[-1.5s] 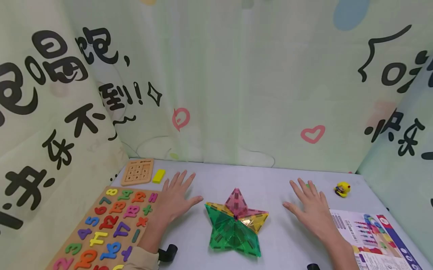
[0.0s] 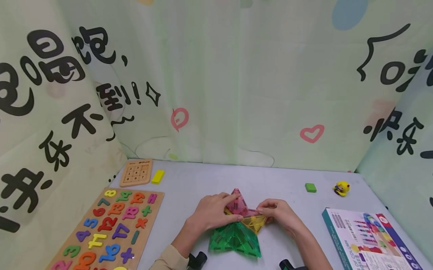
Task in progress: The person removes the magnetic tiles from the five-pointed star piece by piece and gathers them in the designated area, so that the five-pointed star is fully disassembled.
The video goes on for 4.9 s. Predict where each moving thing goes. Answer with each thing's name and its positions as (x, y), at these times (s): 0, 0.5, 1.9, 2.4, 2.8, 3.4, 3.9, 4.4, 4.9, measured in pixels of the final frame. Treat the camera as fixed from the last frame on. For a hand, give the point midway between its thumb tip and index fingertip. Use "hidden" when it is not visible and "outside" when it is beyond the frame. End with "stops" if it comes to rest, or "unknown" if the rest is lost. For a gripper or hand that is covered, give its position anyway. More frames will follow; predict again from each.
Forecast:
pink translucent triangle tile: (251, 212) (252, 212) (261, 199) (267, 183) (265, 178) stops
left hand: (247, 203) (246, 202) (248, 217) stops
right hand: (261, 207) (263, 206) (275, 195) (282, 180) (280, 176) (288, 179) (270, 202) (268, 217) (269, 217)

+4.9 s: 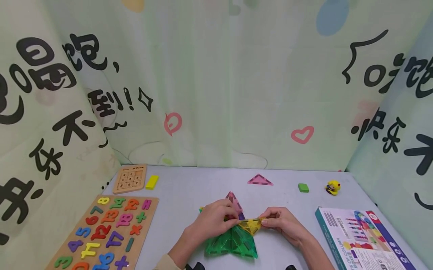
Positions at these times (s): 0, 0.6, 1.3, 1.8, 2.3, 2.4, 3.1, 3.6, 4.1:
yellow translucent triangle tile: (252, 226) (254, 214) (259, 192) stops
purple triangle tile: (242, 216) (242, 216) (242, 216) (242, 216) (242, 216) (241, 222) (240, 221) (247, 217) (258, 210)
left hand: (244, 220) (244, 221) (243, 220) (241, 218) (241, 218) (241, 217) (245, 214) (242, 214) (240, 211)
right hand: (264, 217) (267, 206) (273, 186) (273, 190) (252, 217) (251, 219) (248, 219) (255, 213) (268, 207)

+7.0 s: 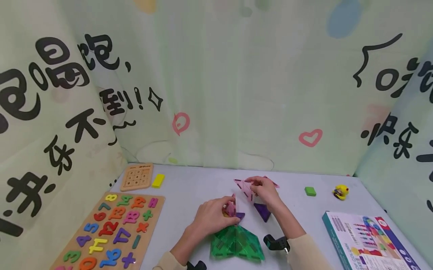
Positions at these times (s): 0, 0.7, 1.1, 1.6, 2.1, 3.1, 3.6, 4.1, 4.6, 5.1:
pink translucent triangle tile: (246, 188) (235, 176) stops
pink translucent triangle tile: (231, 207) (230, 207) (231, 207) (231, 207) (232, 206) (236, 192) (231, 192) stops
purple triangle tile: (240, 216) (240, 216) (240, 216) (240, 216) (240, 216) (240, 216) (240, 216) (240, 216) (234, 217) (233, 206)
left hand: (243, 207) (243, 207) (242, 207) (241, 210) (241, 210) (241, 214) (237, 214) (232, 213) stops
right hand: (254, 183) (246, 171) (246, 178) (243, 202) (242, 209) (246, 191) (246, 186) (245, 210) (239, 216) (242, 204)

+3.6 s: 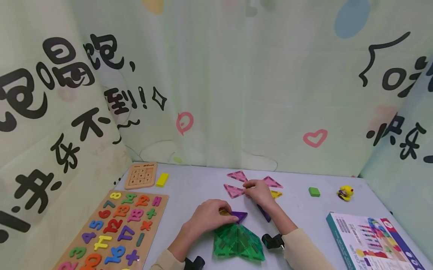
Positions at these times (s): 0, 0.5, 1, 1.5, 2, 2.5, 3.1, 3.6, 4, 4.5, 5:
purple triangle tile: (239, 216) (239, 216) (237, 217) (236, 205) (234, 210) stops
teal-green triangle tile: (253, 241) (253, 241) (253, 241) (253, 241) (253, 241) (253, 241) (254, 243) (255, 239) (263, 235) (301, 208) (299, 206)
left hand: (240, 214) (235, 213) (234, 213) (234, 213) (234, 217) (235, 219) (252, 236) stops
right hand: (249, 186) (248, 209) (242, 216) (245, 204) (244, 208) (255, 228) (257, 235) (262, 235) (269, 229) (308, 203) (303, 202)

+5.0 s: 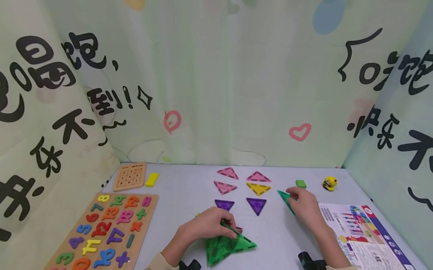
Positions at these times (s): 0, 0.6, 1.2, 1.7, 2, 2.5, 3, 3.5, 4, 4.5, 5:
green translucent triangle tile: (244, 244) (240, 243) (240, 245) (262, 219) (278, 216) stops
pink equilateral triangle tile: (239, 229) (239, 229) (239, 229) (239, 229) (239, 229) (239, 229) (235, 242) (238, 243) (263, 233) stops
left hand: (241, 232) (240, 231) (240, 233) (240, 233) (240, 233) (240, 234) (240, 236) (237, 233) (236, 234) (227, 218) (222, 220)
right hand: (290, 195) (249, 241) (252, 243) (273, 222) (287, 215) (265, 220) (242, 232) (249, 232) (274, 226) (247, 228) (224, 229)

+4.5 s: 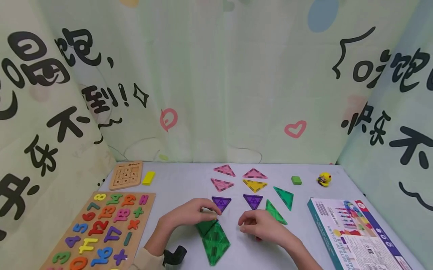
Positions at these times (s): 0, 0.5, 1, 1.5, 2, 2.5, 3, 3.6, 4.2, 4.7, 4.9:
yellow translucent triangle tile: hidden (212, 218) (212, 218) (212, 216) (202, 197) (198, 176) (193, 175) stops
teal-green triangle tile: (205, 226) (205, 226) (205, 226) (205, 226) (205, 226) (205, 226) (205, 226) (208, 227) (206, 226) (196, 198) (197, 192)
left hand: (225, 214) (220, 217) (219, 216) (219, 214) (208, 195) (204, 171) (215, 208) (212, 218) (206, 217) (198, 195) (199, 189)
right hand: (244, 224) (222, 226) (221, 225) (220, 223) (221, 225) (223, 225) (221, 223) (218, 219) (219, 222) stops

